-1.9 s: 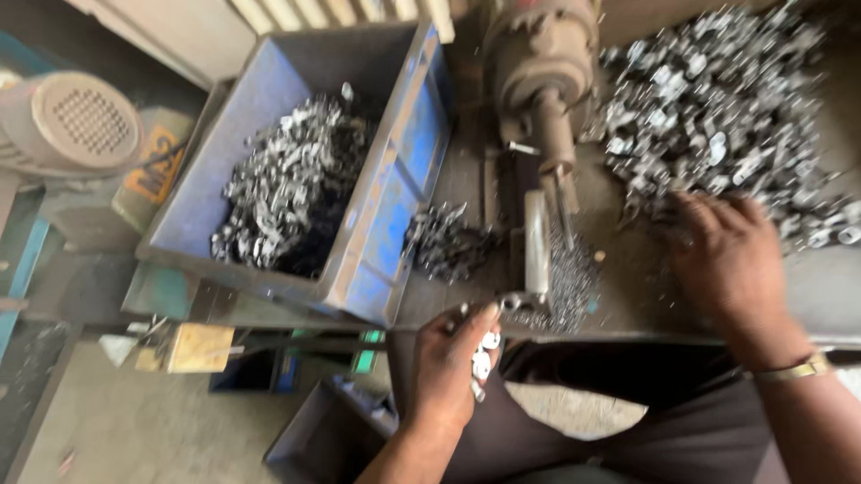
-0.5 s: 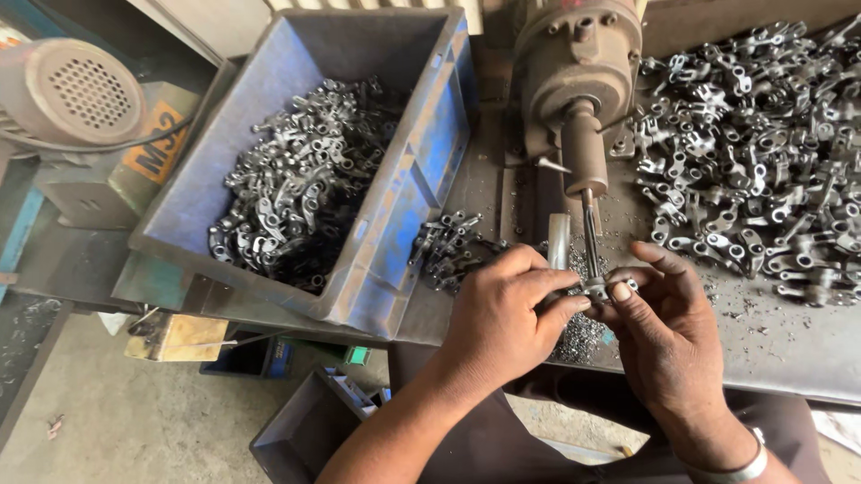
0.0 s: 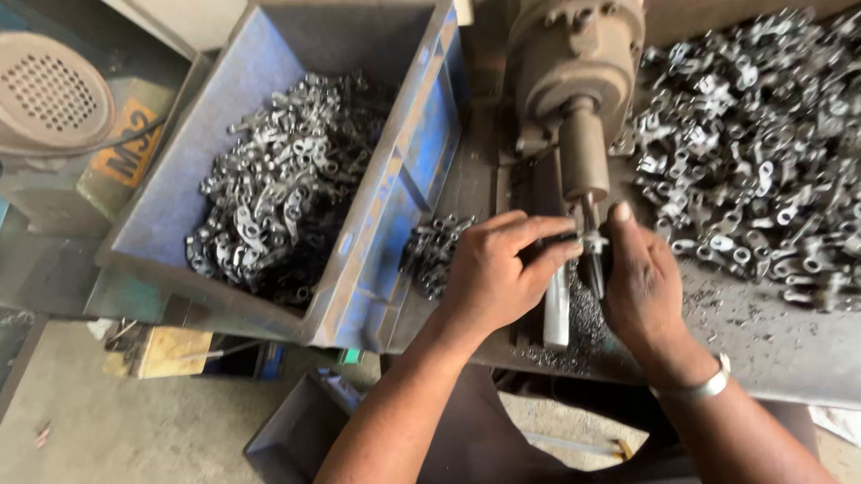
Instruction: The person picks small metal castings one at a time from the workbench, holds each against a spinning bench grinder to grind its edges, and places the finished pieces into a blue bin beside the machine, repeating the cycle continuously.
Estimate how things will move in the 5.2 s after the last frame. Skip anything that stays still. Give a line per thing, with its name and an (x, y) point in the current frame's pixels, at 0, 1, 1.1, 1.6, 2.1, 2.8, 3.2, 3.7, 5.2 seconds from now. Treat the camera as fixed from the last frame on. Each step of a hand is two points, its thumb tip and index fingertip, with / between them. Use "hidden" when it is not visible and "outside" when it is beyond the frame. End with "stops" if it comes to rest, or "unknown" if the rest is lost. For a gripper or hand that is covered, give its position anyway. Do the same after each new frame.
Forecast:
small metal casting: (589, 242) (475, 390) (466, 401) (512, 387) (488, 433) hidden hidden hidden hidden
small metal casting: hidden hidden hidden hidden hidden (636, 419) (615, 418) (591, 309) (589, 303)
right hand: (627, 213)/(591, 243) (606, 93)/(610, 61) (617, 110)/(622, 79) (659, 243)/(632, 167) (817, 370)/(840, 341) (670, 438)/(704, 388) (633, 438)/(662, 389) (618, 301)/(627, 279) (601, 292)/(605, 295)

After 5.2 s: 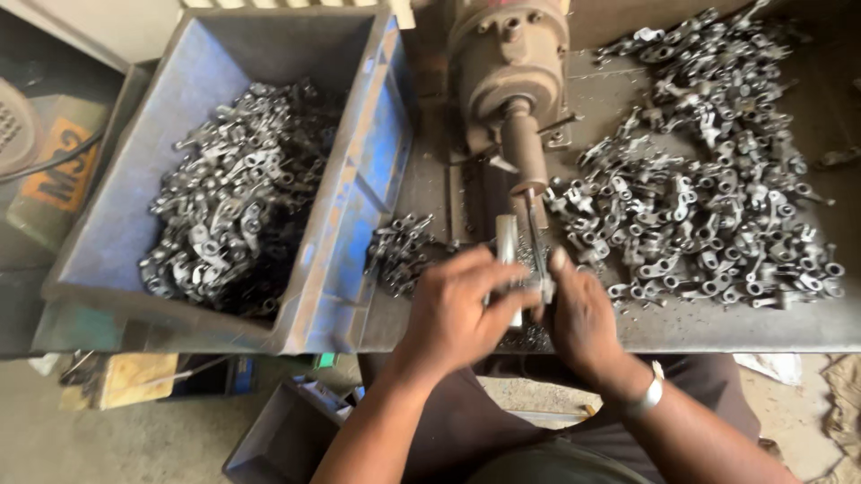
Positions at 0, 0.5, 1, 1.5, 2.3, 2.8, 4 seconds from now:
small metal casting: (538, 286) (429, 344) hidden hidden hidden hidden hidden
small metal casting: hidden (619, 296) (553, 289) (552, 285) (536, 242) hidden hidden
handful of metal castings: hidden hidden hidden hidden hidden (429, 383) (497, 267)
left hand: (533, 294)/(519, 271) (458, 335)/(455, 330) (540, 298)/(524, 281) (536, 290)/(520, 275) (532, 254)/(521, 235) (419, 352)/(426, 352) (534, 276)/(516, 252)
right hand: (549, 275)/(555, 277) (623, 307)/(621, 280) (548, 302)/(579, 274) (582, 267)/(558, 285) (558, 211)/(542, 261) (590, 301)/(611, 275) (574, 230)/(548, 277)

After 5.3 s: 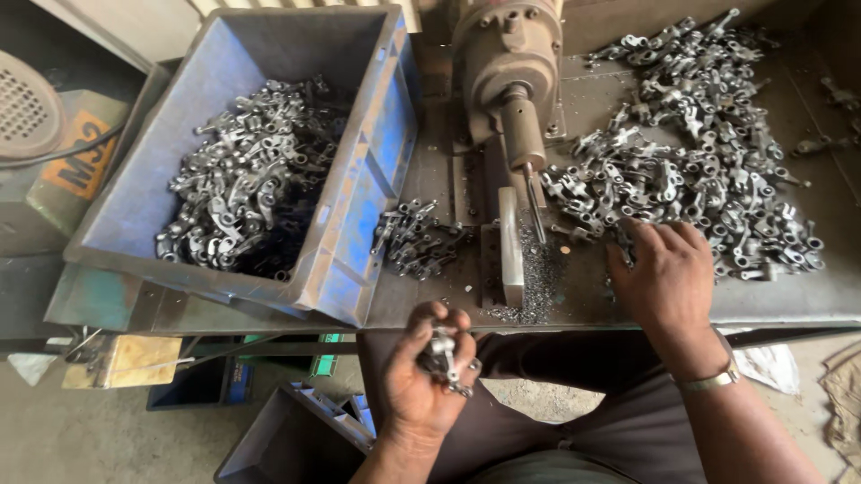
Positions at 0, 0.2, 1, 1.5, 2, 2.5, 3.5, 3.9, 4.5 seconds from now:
small metal casting: hidden (640, 229) (544, 238) (540, 224) (539, 264) hidden hidden hidden hidden
handful of metal castings: (445, 359) (476, 387) hidden hidden hidden (494, 385) (242, 131) hidden hidden
small metal casting: hidden hidden hidden hidden hidden hidden (633, 273) (553, 261) (538, 255)
left hand: (423, 330)/(439, 317) (447, 354)/(466, 348) (538, 248)/(521, 227) (530, 229)/(518, 212) (530, 267)/(524, 254) (516, 389)/(519, 374) (286, 138)/(267, 111) (524, 280)/(514, 251) (531, 259)/(526, 239)
right hand: (612, 241)/(629, 219) (637, 234)/(642, 214) (567, 224)/(559, 235) (564, 188)/(536, 233) (554, 229)/(537, 268) (628, 295)/(631, 276) (657, 277)/(657, 271) (563, 271)/(596, 247) (573, 224)/(543, 266)

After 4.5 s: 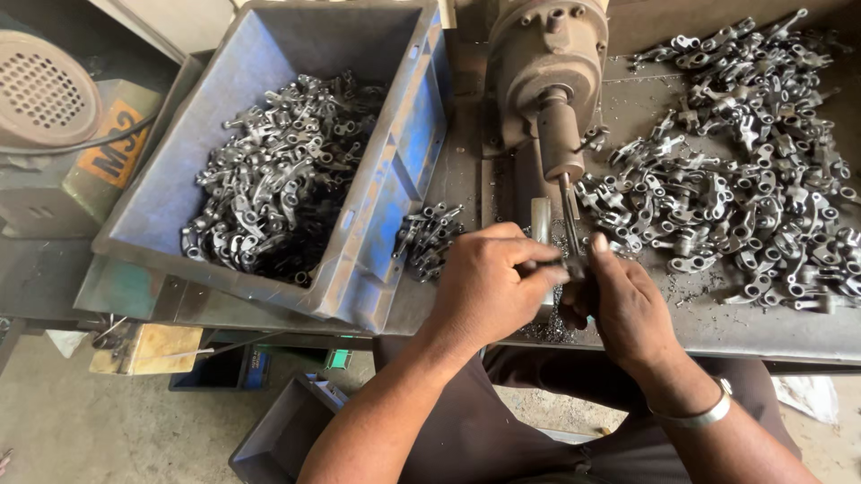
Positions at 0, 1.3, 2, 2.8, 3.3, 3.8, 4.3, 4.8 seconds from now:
small metal casting: (570, 269) (583, 372) (524, 345) (519, 293) (516, 259) (516, 232) (512, 359) (504, 367)
small metal casting: hidden hidden (664, 280) (569, 260) (571, 263) (567, 222) (605, 352) (585, 376)
left hand: (564, 274)/(559, 253) (569, 382)/(568, 354) (536, 365)/(536, 318) (562, 273)/(552, 243) (565, 268)/(551, 243) (560, 226)/(549, 207) (550, 364)/(553, 332) (492, 348)/(515, 333)
right hand: (609, 237)/(573, 280) (605, 325)/(598, 345) (667, 292)/(681, 253) (591, 262)/(611, 219) (605, 229)/(580, 279) (594, 193)/(560, 226) (638, 310)/(611, 314) (618, 349)/(601, 324)

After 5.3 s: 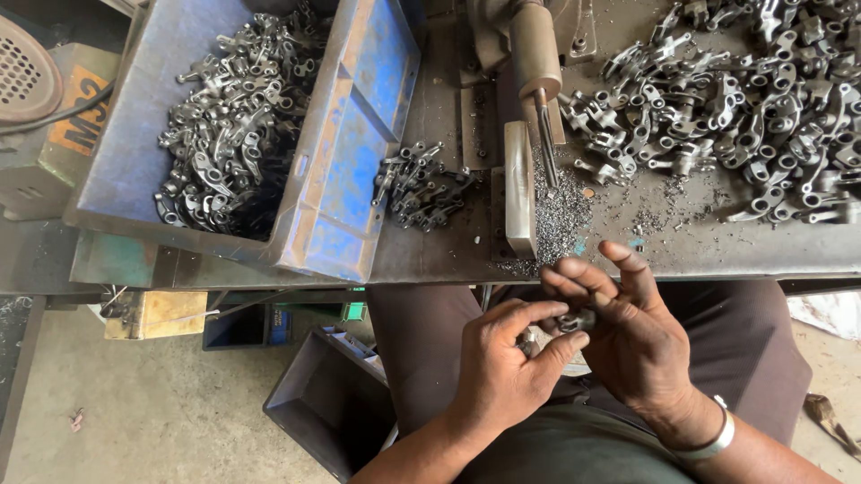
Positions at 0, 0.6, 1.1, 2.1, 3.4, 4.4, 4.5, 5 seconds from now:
small metal casting: hidden hidden (674, 272) (576, 273) (555, 174) hidden hidden hidden
small metal casting: hidden hidden hidden hidden hidden (780, 153) (766, 166) (590, 318)
handful of metal castings: hidden hidden (521, 337) (513, 316) hidden (468, 301) (480, 308) (522, 335)
left hand: (578, 338)/(564, 311) (554, 338)/(553, 321) (525, 310)/(530, 302) (570, 301)/(555, 262) (542, 180)/(533, 165) (499, 304)/(497, 301) (531, 315)/(530, 308) (575, 330)/(578, 302)
right hand: (606, 302)/(604, 245) (696, 249)/(680, 218) (679, 288)/(703, 238) (610, 280)/(617, 225) (583, 148)/(558, 190) (745, 163)/(756, 126) (731, 172)/(745, 138) (626, 352)/(638, 335)

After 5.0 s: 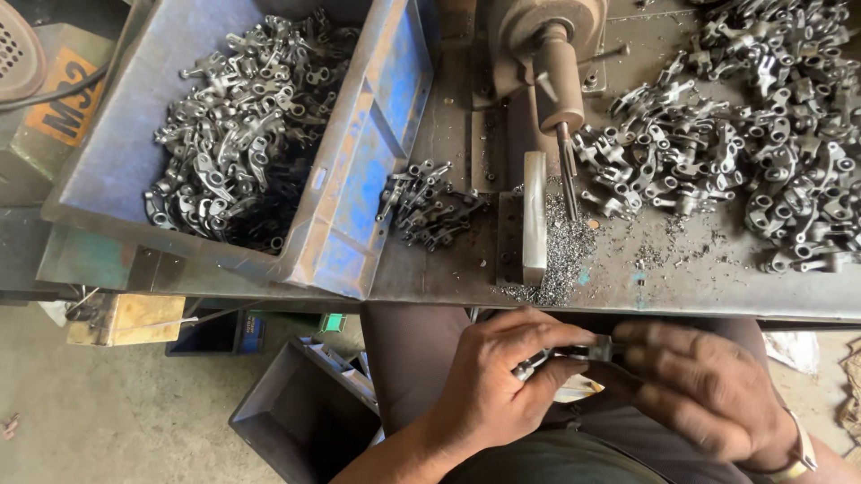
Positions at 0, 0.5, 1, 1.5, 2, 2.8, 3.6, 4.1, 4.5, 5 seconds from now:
small metal casting: (596, 351) (602, 236) (566, 218) (567, 180) hidden hidden hidden hidden hidden hidden
small metal casting: hidden hidden hidden hidden (826, 267) (600, 211) (577, 225) (565, 198) (568, 202) hidden
handful of metal castings: (530, 364) hidden hidden hidden (442, 305) hidden hidden hidden hidden (297, 104)
left hand: (583, 363)/(588, 335) (556, 283)/(541, 239) (558, 224)/(540, 194) (560, 183)/(551, 162) (426, 294)/(434, 273) (561, 244)/(546, 205) (565, 232)/(546, 214) (561, 201)/(549, 177) (559, 210)/(553, 196) (294, 141)/(271, 114)
right hand: (626, 385)/(643, 370) (601, 251)/(618, 229) (598, 180)/(567, 233) (592, 132)/(559, 171) (783, 246)/(815, 234) (605, 228)/(622, 195) (619, 196)/(576, 232) (597, 158)/(563, 207) (589, 169)/(566, 217) (599, 217)/(610, 186)

